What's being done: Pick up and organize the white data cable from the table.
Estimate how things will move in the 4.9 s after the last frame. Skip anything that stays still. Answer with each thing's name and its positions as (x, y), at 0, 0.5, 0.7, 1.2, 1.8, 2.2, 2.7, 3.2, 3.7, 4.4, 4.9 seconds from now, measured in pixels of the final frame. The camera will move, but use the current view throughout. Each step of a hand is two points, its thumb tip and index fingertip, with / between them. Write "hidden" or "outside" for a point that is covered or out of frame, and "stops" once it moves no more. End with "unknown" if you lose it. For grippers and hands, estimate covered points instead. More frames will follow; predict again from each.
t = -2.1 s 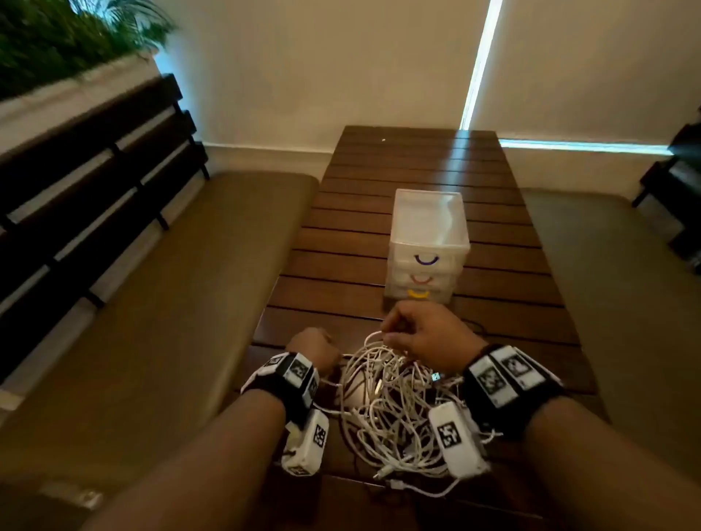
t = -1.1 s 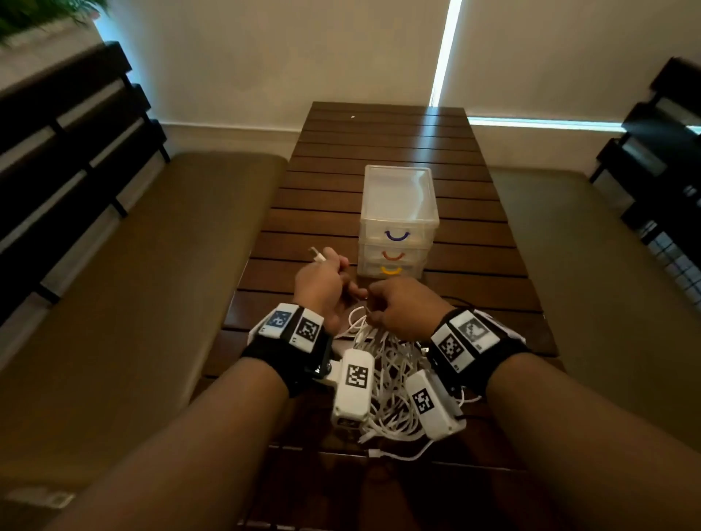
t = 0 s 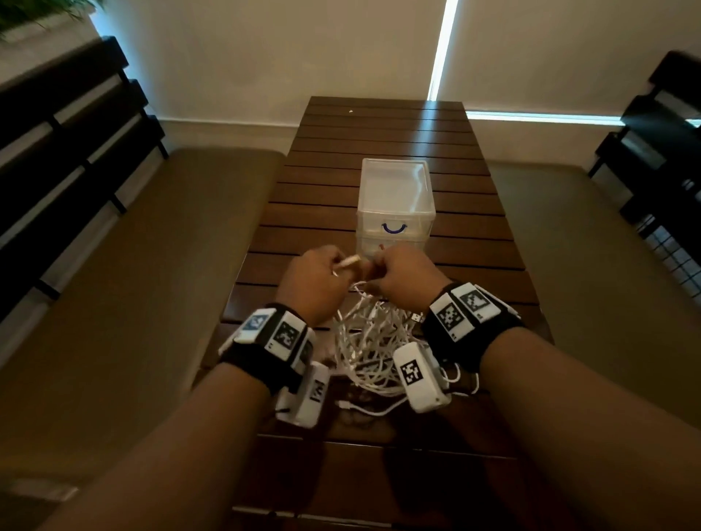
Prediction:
tangled bundle of white cables: (372, 345) (382, 340) (381, 345) (379, 338) (395, 334) (379, 330) (377, 317) (390, 331) (387, 315) (384, 319) (391, 337)
white USB data cable: (346, 265) (347, 248) (369, 242) (364, 247) (359, 247) (350, 252) (326, 273) (376, 251) (354, 249) (348, 259) (389, 269)
black data cable: hidden hidden hidden hidden (389, 293) (402, 317) (402, 304) (394, 319) (404, 308) (410, 317) (388, 318)
left hand: (363, 262)/(348, 280) (354, 239)/(355, 262) (377, 235)/(378, 257) (377, 241)/(369, 256) (355, 224)/(359, 256) (342, 229)/(344, 257) (317, 264)/(319, 272) (400, 251)/(385, 258) (355, 251)/(359, 262) (317, 243)/(324, 253) (386, 275)/(386, 271)
right hand: (362, 283)/(366, 287) (407, 307)/(389, 287) (375, 282)/(377, 286) (380, 282)/(378, 278) (388, 288)/(388, 273) (414, 323)/(394, 294) (402, 274)/(393, 279) (394, 281)/(390, 283) (402, 287)/(400, 280) (414, 288)/(411, 290) (398, 300)/(382, 273)

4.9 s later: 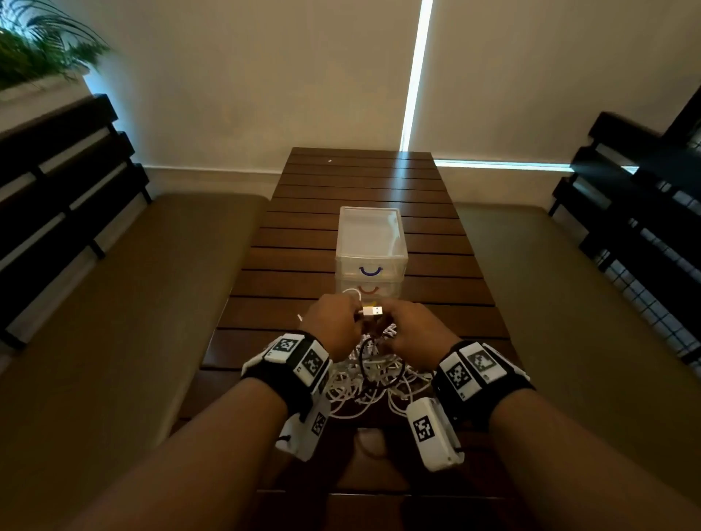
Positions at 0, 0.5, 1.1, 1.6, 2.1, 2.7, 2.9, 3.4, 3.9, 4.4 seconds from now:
tangled bundle of white cables: (370, 378) (372, 376) (365, 355) (377, 367) (384, 363) (374, 344) (376, 356) (379, 326) (374, 346) (373, 387)
white USB data cable: (366, 311) (367, 279) (358, 277) (379, 288) (304, 288) (371, 259) (384, 267) (360, 289) (369, 253) (379, 318)
short white data cable: hidden hidden hidden hidden hidden hidden hidden (428, 269) (459, 314) (446, 312)
black data cable: (367, 359) (382, 356) (401, 352) hidden hidden hidden hidden hidden hidden hidden
left hand: (363, 317)/(364, 313) (374, 285)/(366, 300) (346, 258)/(332, 278) (383, 296)/(377, 304) (397, 285)/(391, 296) (373, 271)/(369, 283) (388, 278)/(379, 290) (367, 295)/(363, 298) (367, 262)/(360, 277) (383, 326)/(385, 320)
right hand: (375, 341)/(359, 315) (370, 336)/(371, 333) (382, 311)/(386, 319) (378, 323)/(377, 315) (383, 321)/(376, 309) (397, 312)/(398, 313) (382, 325)/(389, 323) (399, 310)/(407, 315) (392, 314)/(397, 319) (382, 332)/(378, 319)

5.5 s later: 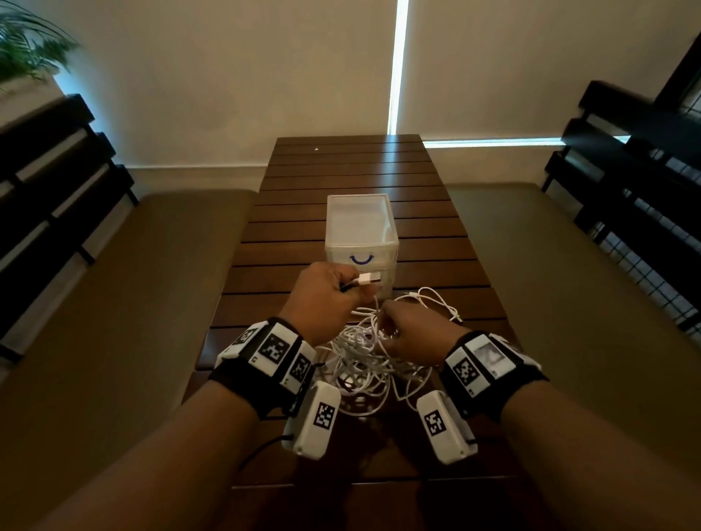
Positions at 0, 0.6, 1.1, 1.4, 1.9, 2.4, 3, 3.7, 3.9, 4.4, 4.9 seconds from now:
tangled bundle of white cables: (370, 359) (371, 340) (371, 368) (370, 368) (360, 356) (359, 356) (367, 353) (367, 353) (367, 353) (367, 353) (353, 361)
white USB data cable: (366, 279) (335, 268) (375, 294) (345, 262) (346, 279) (362, 268) (266, 291) (318, 388) (321, 390) (306, 470) (285, 488)
short white data cable: (434, 298) (434, 298) (434, 298) (434, 298) (434, 298) (434, 298) (434, 289) (436, 285) (437, 293) (358, 277) (317, 298)
left hand: (377, 286)/(368, 303) (339, 269)/(332, 284) (381, 302)/(382, 307) (340, 255)/(343, 271) (325, 270)/(321, 279) (368, 276)/(355, 291) (261, 267)/(248, 278) (322, 299)/(318, 330) (325, 300)/(330, 317) (356, 277)/(372, 287) (290, 250)/(311, 271)
right hand: (375, 340)/(380, 328) (396, 307)/(401, 311) (371, 328)/(377, 314) (390, 348)/(388, 334) (382, 299)/(383, 304) (367, 325)/(368, 325) (437, 306)/(437, 308) (440, 304)/(442, 297) (436, 299)/(447, 307) (357, 303)/(370, 307) (342, 328)/(347, 324)

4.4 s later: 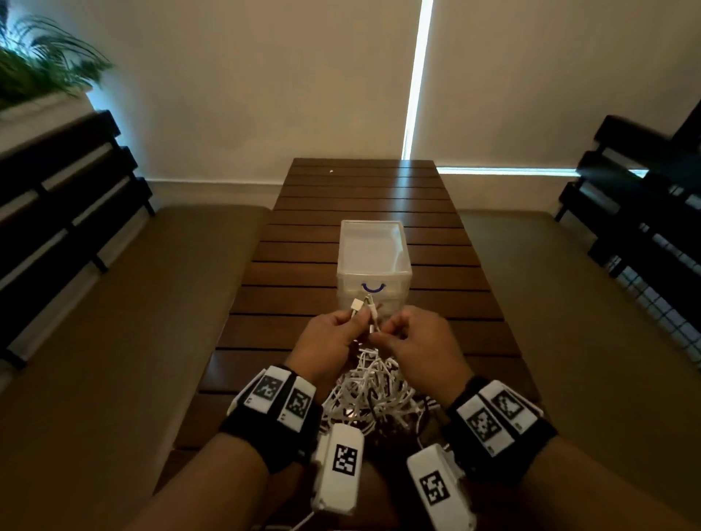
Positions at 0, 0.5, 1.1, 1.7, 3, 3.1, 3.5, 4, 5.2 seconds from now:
tangled bundle of white cables: (372, 392) (359, 393) (349, 383) (375, 358) (350, 378) (350, 376) (355, 367) (343, 363) (355, 381)
white USB data cable: (307, 519) outside outside outside outside outside outside stops
short white data cable: (373, 317) (333, 337) (312, 342) (337, 293) (331, 308) (327, 299) (323, 297) (292, 296) (341, 310)
black data cable: hidden hidden (367, 392) (397, 360) (359, 356) (342, 363) (329, 347) (315, 329) (349, 355)
left hand: (369, 310)/(384, 321) (303, 279)/(324, 302) (299, 251)/(307, 274) (284, 285)/(287, 298) (344, 304)/(334, 316) (334, 293)/(332, 307) (311, 282)/(311, 298) (278, 265)/(279, 286) (332, 306)/(342, 312)
right hand: (368, 337)/(381, 342) (351, 362)/(356, 359) (352, 334)/(361, 336) (396, 283)/(400, 291) (342, 301)/(338, 300) (342, 304)/(338, 305) (358, 339)/(352, 324) (390, 336)/(394, 337) (383, 349)/(382, 347)

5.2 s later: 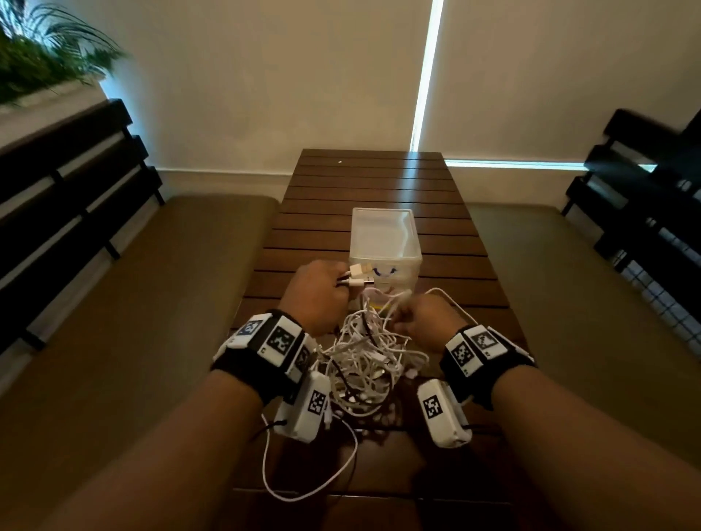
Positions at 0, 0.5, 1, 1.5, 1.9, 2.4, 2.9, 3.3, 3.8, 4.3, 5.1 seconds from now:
tangled bundle of white cables: (367, 359) (367, 371) (365, 369) (366, 374) (359, 366) (352, 377) stops
white USB data cable: (298, 498) (302, 497) (300, 488) (307, 481) (304, 481) (302, 484) (303, 485) (306, 482) (304, 479) (303, 488) (304, 496)
short white data cable: (361, 285) (359, 273) (362, 286) (348, 257) (349, 290) (361, 246) (239, 342) (278, 348) (278, 343) (269, 315) (308, 318)
black data cable: (361, 334) (365, 330) (368, 325) (351, 349) (354, 340) (319, 339) (319, 339) (318, 320) (321, 284) (353, 286) (337, 295)
left hand: (349, 285)/(357, 291) (335, 255)/(346, 261) (356, 290)/(360, 288) (316, 224)/(316, 228) (344, 293)/(347, 302) (305, 250)/(310, 259) (244, 287)/(240, 295) (249, 324)/(243, 337) (288, 263)/(283, 287) (346, 270)/(356, 286) (297, 213)/(319, 236)
right hand: (394, 329)/(393, 328) (367, 321)/(372, 323) (362, 297)/(356, 293) (375, 321)/(377, 315) (355, 292)/(354, 291) (379, 303)/(380, 304) (360, 323)/(358, 321) (353, 334)/(350, 333) (360, 239)/(357, 251) (353, 275)/(371, 270) (353, 301)/(355, 295)

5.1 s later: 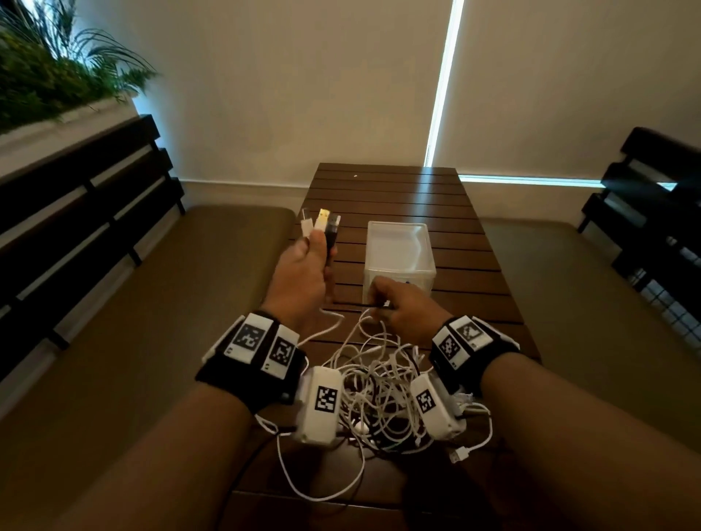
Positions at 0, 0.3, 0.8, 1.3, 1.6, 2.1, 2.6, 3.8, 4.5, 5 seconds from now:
tangled bundle of white cables: (381, 389) (381, 385) (373, 349) (377, 358) (388, 360) (378, 368) (392, 363) (392, 383) (404, 378) (391, 389)
white USB data cable: (320, 499) (319, 498) (315, 496) (319, 495) (319, 503) (317, 503) (317, 510) (318, 503) (317, 506) (308, 508)
short white data cable: (326, 326) (294, 338) (290, 333) (314, 335) (296, 356) (352, 290) (346, 263) (370, 289) (304, 359) (356, 270)
black data cable: (356, 305) (335, 291) (336, 282) (368, 283) (336, 263) (363, 300) (357, 292) (303, 265) (339, 295) (377, 304)
left hand: (320, 227)/(339, 249) (331, 241)/(323, 244) (324, 216)/(319, 235) (343, 274)/(347, 274) (265, 248)/(271, 238) (352, 302)/(352, 305) (355, 270)/(344, 272) (367, 304)/(363, 301) (300, 272)/(303, 266) (357, 279)/(358, 289)
right hand: (368, 312)/(371, 306) (362, 295)/(366, 298) (374, 289)/(374, 292) (376, 303)/(377, 300) (394, 304)/(398, 308) (375, 308)/(375, 307) (379, 297)/(372, 301) (365, 321)/(368, 316) (380, 325)/(378, 327) (390, 355)/(378, 341)

